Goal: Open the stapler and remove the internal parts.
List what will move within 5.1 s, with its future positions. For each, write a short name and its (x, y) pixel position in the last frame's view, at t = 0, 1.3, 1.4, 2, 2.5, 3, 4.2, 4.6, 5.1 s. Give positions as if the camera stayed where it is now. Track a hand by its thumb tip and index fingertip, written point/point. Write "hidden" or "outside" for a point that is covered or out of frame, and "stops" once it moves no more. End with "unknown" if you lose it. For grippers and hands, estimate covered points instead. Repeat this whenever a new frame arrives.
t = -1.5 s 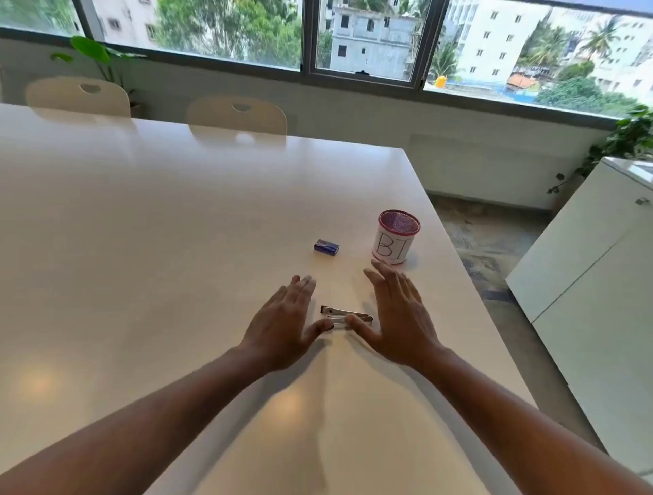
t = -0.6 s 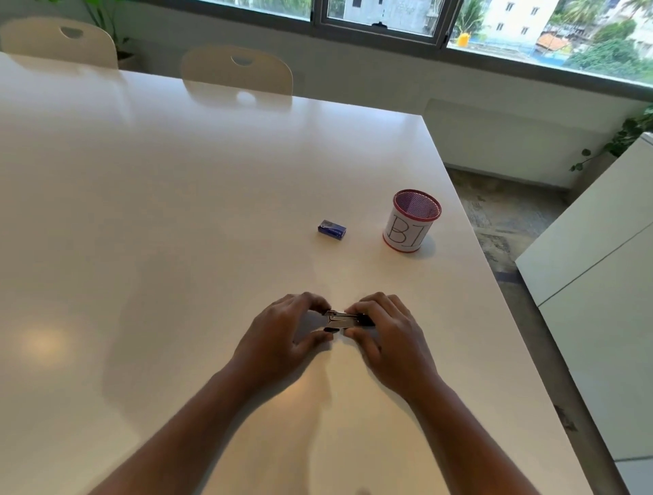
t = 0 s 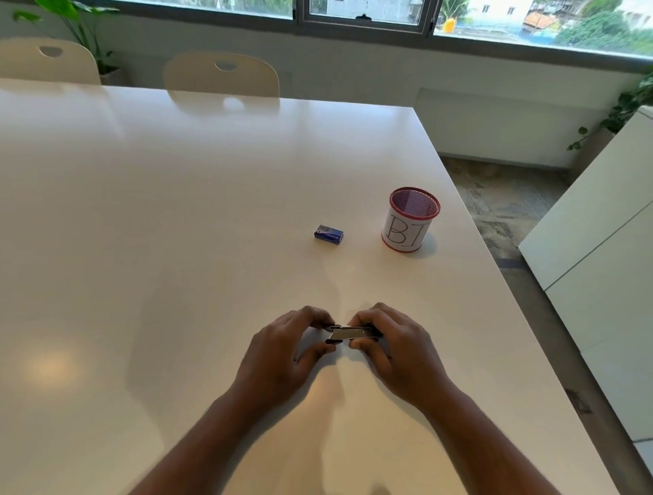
small metal stapler: (351, 333) (369, 333) (367, 334) (362, 333) (355, 332) (351, 327) (349, 326) (353, 326) (357, 329)
left hand: (331, 343)/(329, 322) (373, 343)/(356, 317) (371, 342)/(356, 320) (369, 339)/(354, 320) (355, 344)/(355, 312) (346, 332)/(345, 321) (346, 333)/(343, 319) (351, 331)/(347, 318) (318, 313)/(321, 307)
right hand: (354, 335)/(353, 325) (365, 331)/(356, 312) (363, 332)/(354, 318) (361, 335)/(352, 323) (363, 328)/(347, 331) (360, 334)/(358, 305) (365, 322)/(358, 314) (373, 319)/(363, 314) (401, 302)/(393, 299)

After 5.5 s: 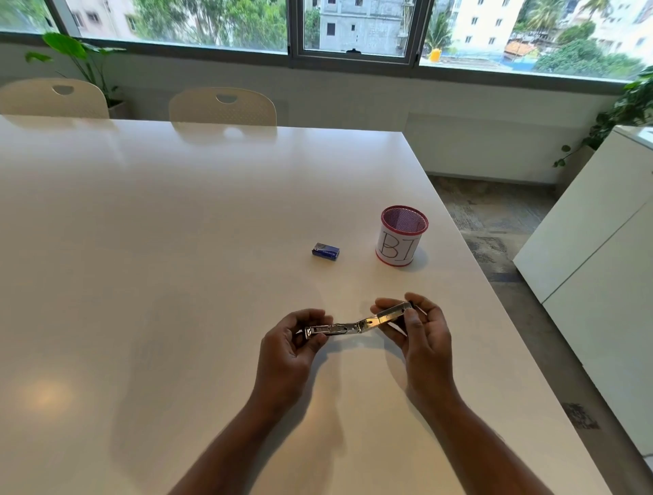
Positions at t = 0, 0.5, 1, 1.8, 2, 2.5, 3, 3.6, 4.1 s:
small metal stapler: (360, 326) (354, 332) (354, 339) (357, 338) (356, 338) (356, 341) (356, 342) (361, 342) (365, 341)
left hand: (320, 337)/(322, 317) (325, 338)/(328, 322) (330, 340)/(338, 324) (332, 343)/(338, 326) (330, 339)/(335, 328) (331, 343)/(333, 330) (335, 342)/(331, 329) (345, 341)/(332, 329) (340, 338)/(329, 328)
right hand: (410, 309)/(405, 297) (373, 320)/(369, 311) (325, 334)/(339, 334) (337, 334)/(341, 334) (334, 336)/(338, 334) (336, 340)/(338, 333) (353, 342)/(348, 340) (342, 340)/(348, 338) (354, 331)/(358, 311)

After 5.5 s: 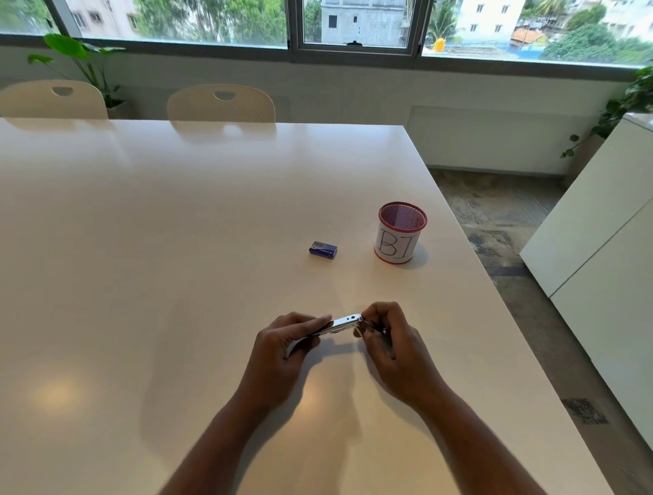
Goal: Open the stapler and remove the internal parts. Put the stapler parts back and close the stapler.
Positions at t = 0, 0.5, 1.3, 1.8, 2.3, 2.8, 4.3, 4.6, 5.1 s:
small metal stapler: (345, 324) (329, 323) (340, 309) (341, 355) (338, 360) (338, 358) (225, 307) stops
left hand: (309, 339)/(325, 313) (298, 331)/(303, 308) (285, 321)/(287, 303) (305, 315)/(301, 287) (302, 319)/(301, 291) (303, 320)/(302, 290) (190, 329)/(186, 321) (193, 328)/(177, 309) (298, 381)/(276, 312)
right hand: (367, 333)/(365, 320) (344, 330)/(343, 316) (352, 314)/(346, 315) (327, 338)/(324, 364) (325, 342)/(319, 374) (330, 332)/(311, 369) (255, 298)/(247, 290) (295, 289)/(287, 278) (324, 340)/(322, 329)

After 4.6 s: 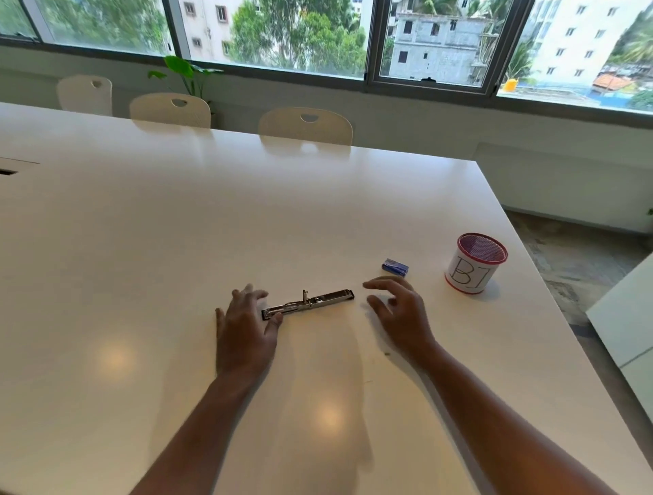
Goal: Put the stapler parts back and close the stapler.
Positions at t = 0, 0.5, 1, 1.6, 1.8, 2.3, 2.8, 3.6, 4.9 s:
left hand: (277, 317)/(266, 297) (374, 383)/(355, 316) (378, 401)/(356, 315) (379, 397)/(357, 315) (379, 397)/(357, 314) (378, 396)/(356, 315) (369, 431)/(348, 334) (359, 446)/(342, 354) (357, 470)/(335, 371)
right hand: (371, 299)/(365, 287) (396, 352)/(395, 340) (387, 353)/(387, 349) (482, 250)/(482, 252) (490, 247)/(493, 249) (475, 260)/(476, 261) (378, 371)/(373, 363) (382, 434)/(379, 414) outside

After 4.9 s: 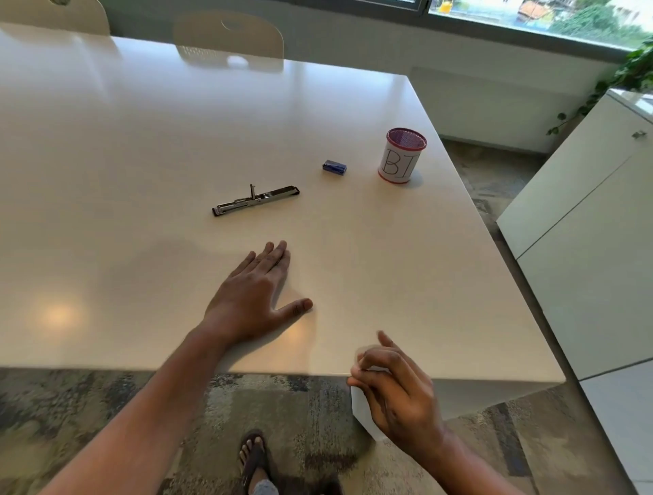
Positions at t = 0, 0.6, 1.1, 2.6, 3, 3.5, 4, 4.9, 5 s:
left hand: (311, 299)/(287, 242) (307, 297)/(285, 242) (307, 297)/(286, 241) (351, 244)/(339, 200) (355, 244)/(341, 194) (356, 243)/(344, 193) (356, 242)/(343, 192) (271, 218)/(272, 208) (242, 213)/(241, 202)
right hand: (352, 373)/(355, 373) (357, 367)/(362, 371) (352, 353)/(364, 358) (403, 180)/(401, 182) (418, 130)/(421, 133) (408, 135)/(409, 132) (419, 133)/(417, 128) (309, 198)/(311, 187) (300, 197)/(304, 182)

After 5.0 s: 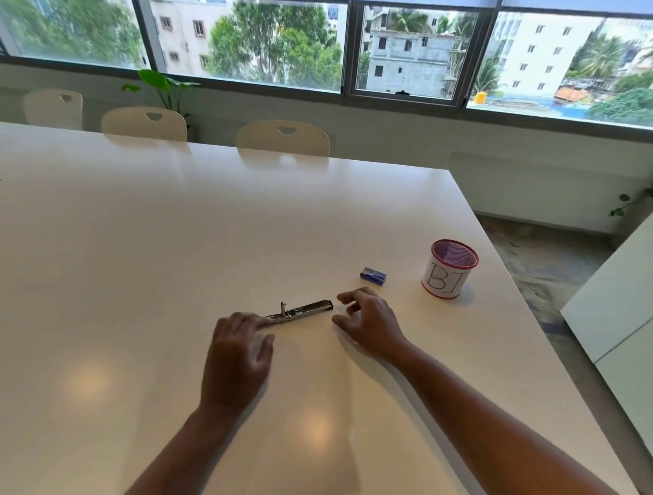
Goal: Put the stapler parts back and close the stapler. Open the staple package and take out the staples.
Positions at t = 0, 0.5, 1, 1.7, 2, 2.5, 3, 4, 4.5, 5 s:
small metal stapler: (287, 315) (287, 318) (337, 340) (396, 416) stops
small blue staple box: (372, 276) (372, 276) (372, 276) (372, 276) (372, 276) (372, 276) (372, 276) (376, 280) (379, 333) (375, 335)
left hand: (267, 337)/(268, 324) (250, 336)/(247, 324) (294, 354)/(295, 344) (347, 424)/(345, 406) (344, 422)/(344, 406) (349, 420)/(347, 399) (349, 341)/(346, 328) (357, 278)/(362, 274) (356, 327)/(359, 319) (359, 334)/(361, 325)
right hand: (333, 316)/(338, 296) (323, 313)/(320, 300) (384, 344)/(376, 335) (449, 425)/(442, 413) (447, 429)/(440, 413) (442, 432)/(438, 402) (414, 335)/(415, 332) (378, 288)/(385, 276) (385, 351)/(389, 323) (389, 344)/(392, 319)

